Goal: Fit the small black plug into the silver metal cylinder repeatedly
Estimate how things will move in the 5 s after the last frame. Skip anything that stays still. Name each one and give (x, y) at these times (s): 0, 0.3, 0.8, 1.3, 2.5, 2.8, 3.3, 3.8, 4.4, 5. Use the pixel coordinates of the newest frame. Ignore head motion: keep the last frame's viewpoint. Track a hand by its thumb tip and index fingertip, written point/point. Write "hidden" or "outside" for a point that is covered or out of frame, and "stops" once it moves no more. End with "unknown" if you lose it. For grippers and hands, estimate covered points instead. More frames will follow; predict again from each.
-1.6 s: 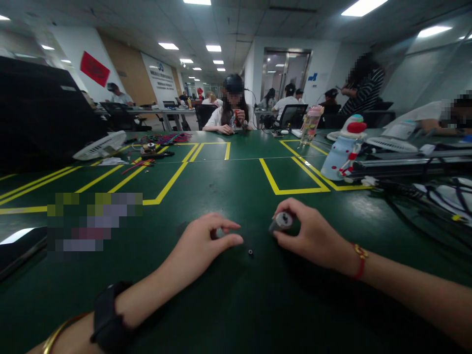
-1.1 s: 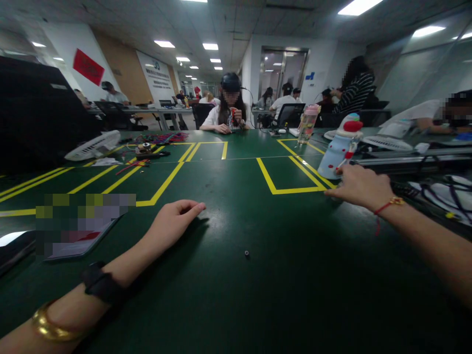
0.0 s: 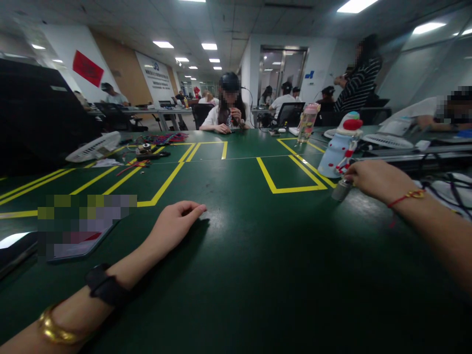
silver metal cylinder: (341, 190) (341, 190) (341, 190) (341, 190) (256, 241) (255, 240) (260, 238) (331, 182) (343, 190) (343, 190)
small black plug: hidden hidden hidden hidden (255, 234) (256, 233) (253, 243) (250, 251) hidden hidden
left hand: (206, 206)/(206, 212) (207, 206)/(205, 213) (207, 207)/(206, 212) (207, 207)/(206, 213) (246, 232)/(252, 224) (253, 228)/(256, 229) (254, 253)/(251, 250) (202, 203)/(202, 205) (203, 204)/(202, 208) (203, 204)/(203, 209)
right hand: (346, 177)/(349, 180) (344, 177)/(346, 179) (344, 178)/(347, 179) (343, 178)/(350, 181) (260, 263)/(255, 224) (259, 262)/(252, 224) (262, 257)/(255, 232) (323, 190)/(330, 183) (259, 255)/(242, 251) (347, 177)/(342, 176)

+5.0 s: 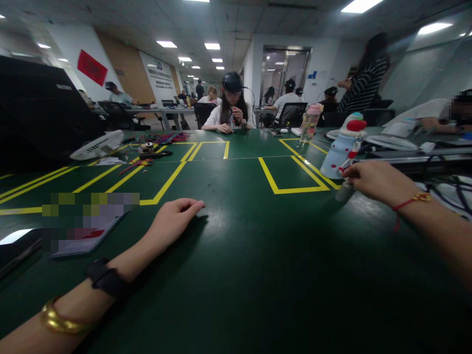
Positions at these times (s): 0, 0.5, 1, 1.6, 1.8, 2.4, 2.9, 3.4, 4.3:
silver metal cylinder: (345, 192) (345, 192) (345, 192) (345, 192) (345, 192) (310, 190) (253, 252) (263, 243) (287, 217)
small black plug: hidden hidden hidden hidden hidden hidden (253, 243) (247, 227) (250, 257)
left hand: (205, 203)/(204, 208) (205, 204)/(204, 208) (205, 204)/(204, 208) (205, 204)/(204, 208) (204, 205)/(204, 208) (205, 204)/(204, 209) (216, 209)/(218, 208) (247, 232)/(248, 231) (227, 219)/(226, 219)
right hand: (350, 178)/(344, 177) (352, 179)/(346, 177) (352, 180)/(345, 174) (351, 180)/(346, 175) (349, 180)/(347, 175) (315, 193)/(312, 183) (262, 272)/(250, 234) (265, 262)/(259, 239) (288, 225)/(285, 210)

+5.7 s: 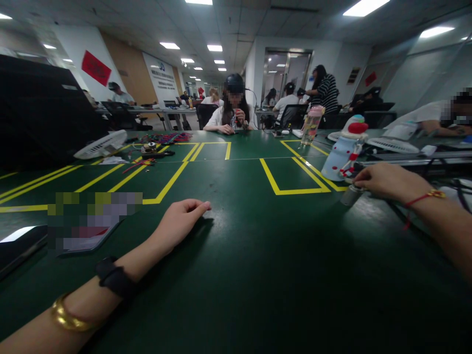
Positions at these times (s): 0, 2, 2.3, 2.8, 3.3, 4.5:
silver metal cylinder: (351, 195) (351, 195) (348, 194) (256, 252) (258, 249) hidden
small black plug: hidden hidden hidden hidden (260, 240) (251, 258)
left hand: (211, 204)/(210, 210) (211, 204)/(210, 211) (211, 204)/(210, 211) (211, 204)/(210, 211) (258, 239)/(263, 241) (214, 206)/(212, 212)
right hand: (355, 181)/(355, 182) (354, 183)/(361, 184) (346, 193)/(356, 185) (265, 266)/(252, 247) (262, 271)/(258, 231) (323, 193)/(333, 177)

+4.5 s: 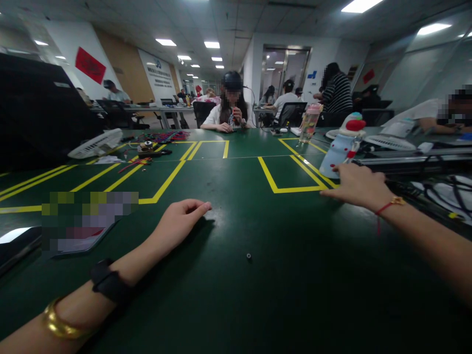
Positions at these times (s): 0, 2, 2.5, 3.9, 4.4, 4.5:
silver metal cylinder: hidden (342, 195) (268, 226) (262, 241) (310, 188) (316, 189)
left hand: (211, 205)/(210, 211) (212, 206)/(211, 213) (213, 207)/(211, 214) (250, 252)/(249, 248) (216, 208)/(216, 211) (214, 206)/(213, 211)
right hand: (321, 192)/(332, 176) (339, 188)/(354, 186) (276, 234)/(273, 217) (266, 260)/(259, 238) (307, 197)/(310, 186) unknown

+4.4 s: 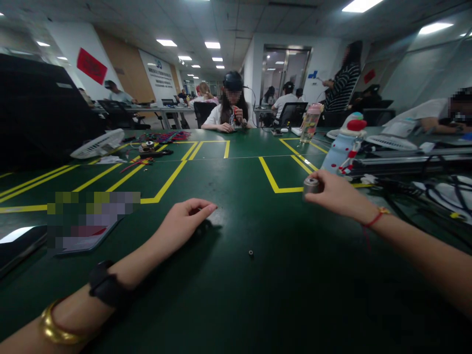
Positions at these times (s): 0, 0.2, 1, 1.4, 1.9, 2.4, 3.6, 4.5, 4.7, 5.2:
silver metal cylinder: (311, 188) (317, 188) (347, 191) (347, 191) (347, 191) (347, 191) (311, 187) (259, 243) (260, 242) (288, 209)
small black plug: (251, 254) (251, 254) hidden hidden hidden hidden hidden (259, 235) (247, 227) (249, 250)
left hand: (217, 208)/(217, 211) (216, 205)/(215, 211) (217, 207)/(216, 212) (217, 207)/(215, 213) (217, 208)/(215, 214) (217, 208)/(215, 213) (217, 208)/(215, 213) (256, 229)/(258, 232) (247, 232)/(249, 234) (235, 226)/(237, 221)

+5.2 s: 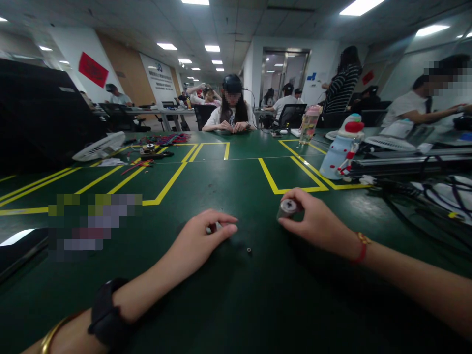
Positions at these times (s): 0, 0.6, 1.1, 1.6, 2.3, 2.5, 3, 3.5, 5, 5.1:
silver metal cylinder: (287, 210) (347, 192) (347, 192) (347, 192) (347, 192) (347, 192) (347, 192) (347, 192) (261, 236) (261, 236)
small black plug: (249, 251) (249, 251) hidden hidden hidden hidden hidden hidden (246, 223) (246, 233)
left hand: (235, 228)/(237, 223) (207, 204)/(208, 206) (207, 204)/(207, 206) (206, 204)/(207, 205) (206, 204)/(207, 206) (206, 204)/(207, 206) (206, 204)/(207, 206) (206, 204)/(208, 206) (245, 227)/(247, 226) (245, 234)/(247, 232)
right hand: (286, 220)/(285, 204) (296, 207)/(292, 193) (281, 216)/(272, 216) (350, 179)/(358, 179) (348, 180)/(356, 184) (349, 180)/(355, 182) (347, 179)/(353, 181) (347, 184)/(357, 184) (263, 252)/(253, 227) (264, 252)/(255, 227)

